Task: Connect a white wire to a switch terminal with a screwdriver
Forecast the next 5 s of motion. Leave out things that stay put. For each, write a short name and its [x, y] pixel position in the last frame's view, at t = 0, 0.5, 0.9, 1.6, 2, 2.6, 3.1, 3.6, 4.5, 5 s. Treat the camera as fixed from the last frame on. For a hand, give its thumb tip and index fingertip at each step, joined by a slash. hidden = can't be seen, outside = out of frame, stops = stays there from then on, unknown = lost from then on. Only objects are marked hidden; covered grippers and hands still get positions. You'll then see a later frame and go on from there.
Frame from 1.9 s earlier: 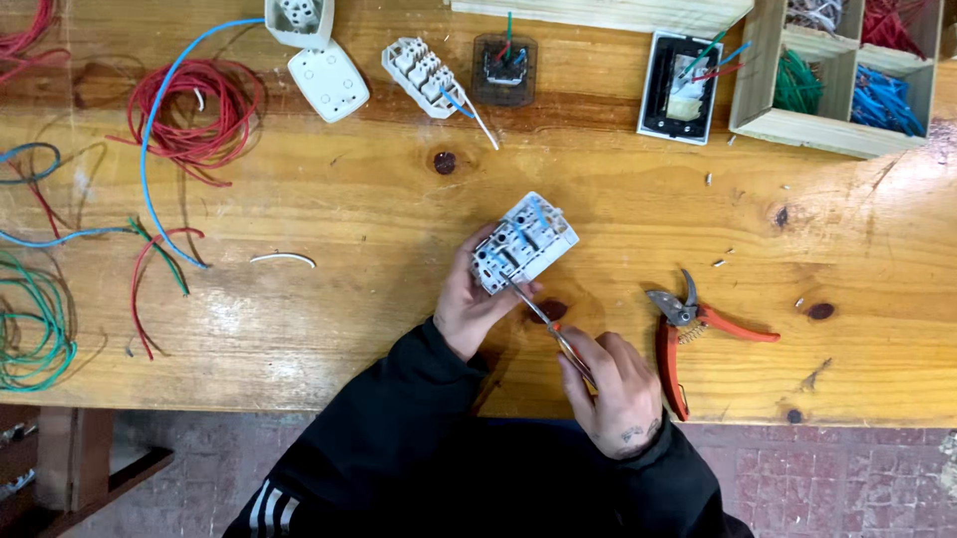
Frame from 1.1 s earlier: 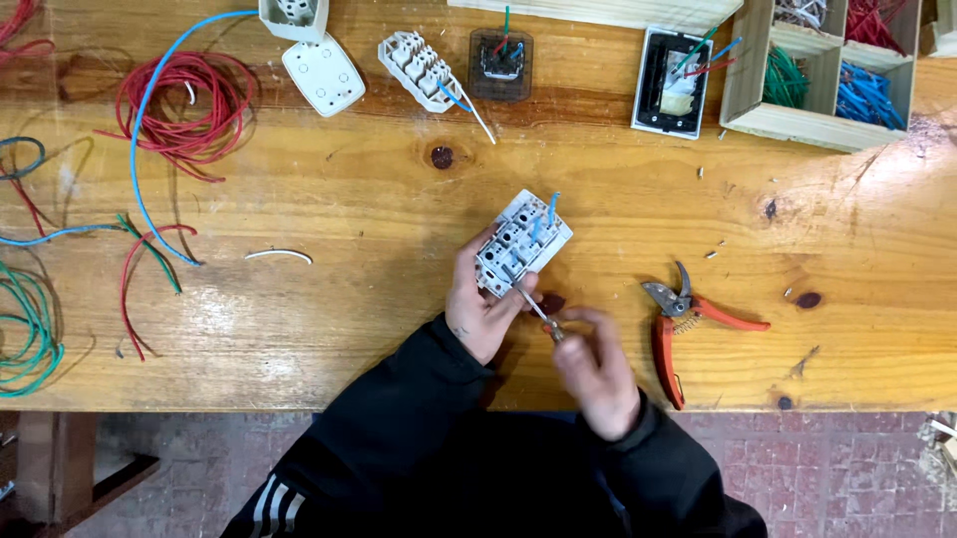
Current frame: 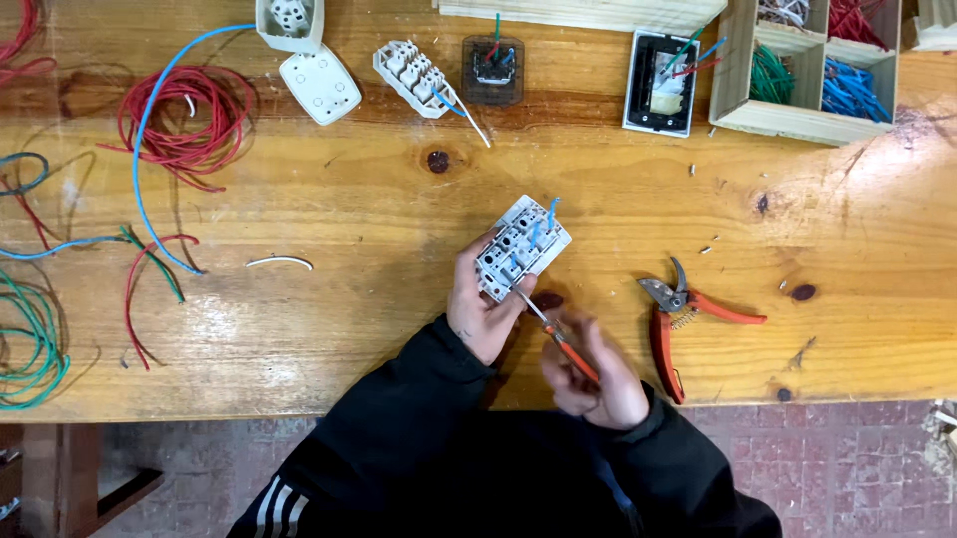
right hand: [585, 332]/[554, 316] [588, 314]/[575, 348] [556, 343]/[560, 320] [553, 340]/[557, 320] [568, 348]/[565, 308] [582, 345]/[565, 304] [590, 316]/[541, 320] [558, 335]/[557, 314] [556, 338]/[558, 321] [553, 347]/[565, 315]

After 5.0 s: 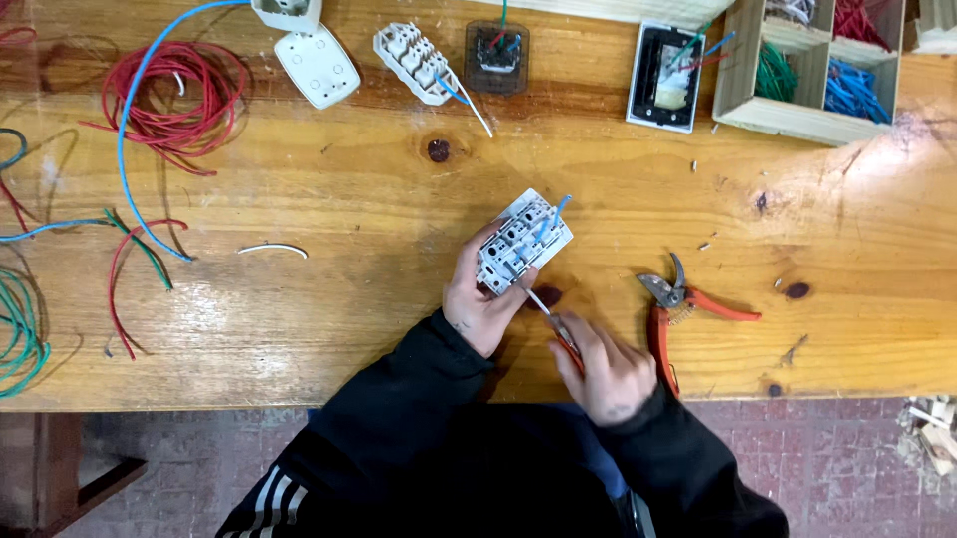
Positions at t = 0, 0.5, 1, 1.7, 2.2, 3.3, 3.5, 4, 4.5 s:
left hand: [541, 264]/[500, 218] [529, 256]/[489, 214] [533, 259]/[490, 216] [534, 262]/[496, 218] [538, 262]/[497, 221] [521, 255]/[482, 213] stops
right hand: [550, 344]/[563, 311] [564, 347]/[576, 291] [545, 330]/[550, 328] [553, 321]/[557, 307] [574, 342]/[582, 282] [562, 304]/[552, 323] [594, 310]/[544, 289] [569, 307]/[539, 318] [554, 320]/[556, 300]

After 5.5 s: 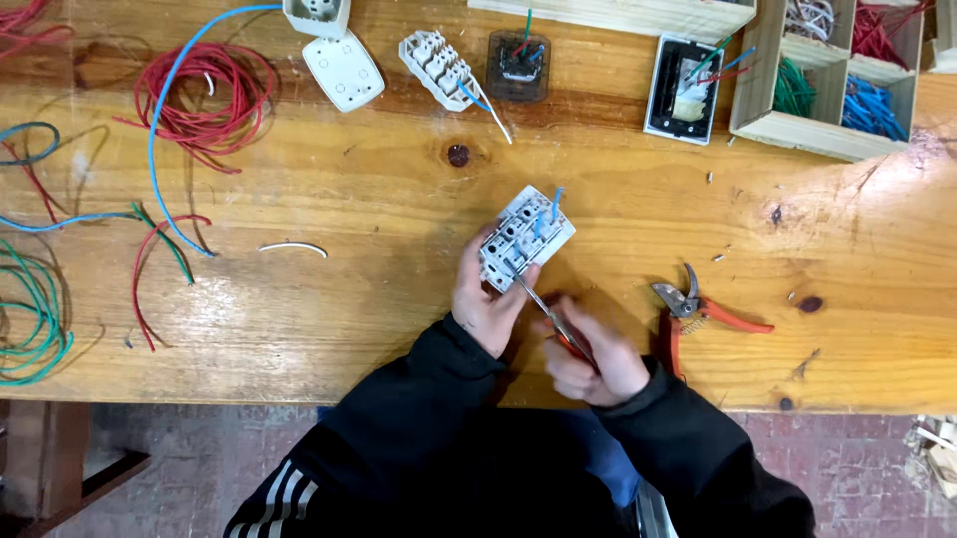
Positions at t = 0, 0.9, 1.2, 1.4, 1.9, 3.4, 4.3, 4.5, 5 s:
white switch module with blue wires: [526, 239] [534, 243] [534, 244] [534, 244] [521, 240] [513, 241] [503, 239] stops
orange-handled screwdriver: [555, 323] [576, 325] [570, 307] [571, 306] [558, 306] [565, 292] [568, 275] stops
left hand: [529, 257]/[487, 216] [534, 280]/[507, 231] [540, 278]/[507, 225] [538, 277]/[509, 227] [526, 266]/[493, 222] [527, 259]/[486, 217] [514, 259]/[474, 222] [510, 257]/[469, 220] [511, 256]/[467, 219]
right hand: [578, 304]/[536, 319] [579, 348]/[597, 324] [590, 330]/[576, 317] [576, 329]/[573, 313] [592, 347]/[583, 290] [590, 318]/[589, 300] [577, 294]/[594, 282] [579, 290]/[597, 278] [574, 286]/[593, 275]

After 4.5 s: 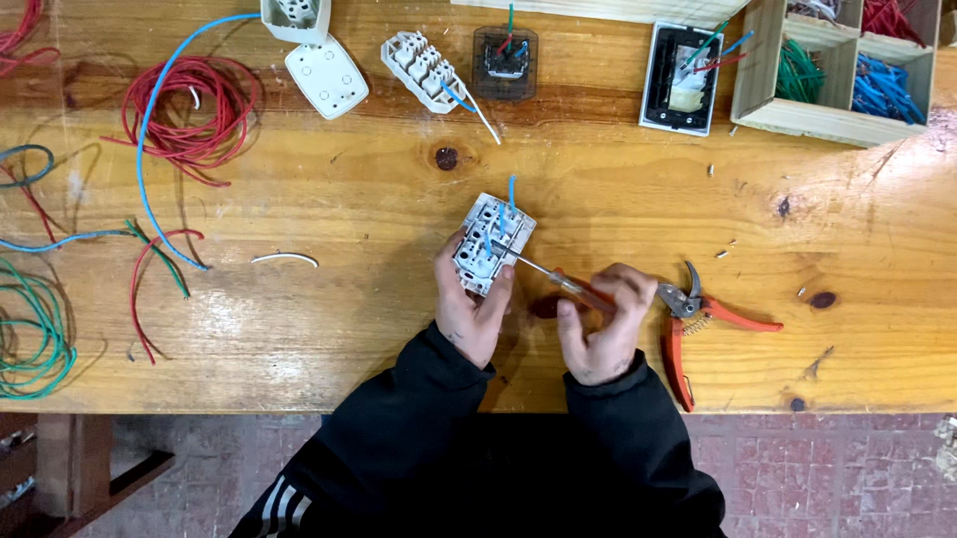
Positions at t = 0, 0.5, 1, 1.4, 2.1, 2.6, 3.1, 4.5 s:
white switch module with blue wires: [493, 244] [495, 239] [485, 229] [490, 229] [506, 242] [502, 241] [491, 234] [491, 222]
orange-handled screwdriver: [556, 276] [558, 277] [536, 288] [521, 295] [530, 293] [526, 298] [529, 290] [614, 250]
left hand: [505, 262]/[463, 224] [507, 260]/[461, 224] [492, 258]/[458, 218] [500, 259]/[464, 219] [507, 269]/[474, 223] [500, 269]/[475, 224] [497, 268]/[469, 215] [364, 279]/[380, 216]
right hand: [576, 296]/[594, 283] [570, 292]/[590, 280] [535, 308]/[547, 289] [517, 311]/[533, 296] [526, 308]/[541, 289] [524, 300]/[527, 299] [516, 300]/[527, 277] [645, 282]/[636, 226]

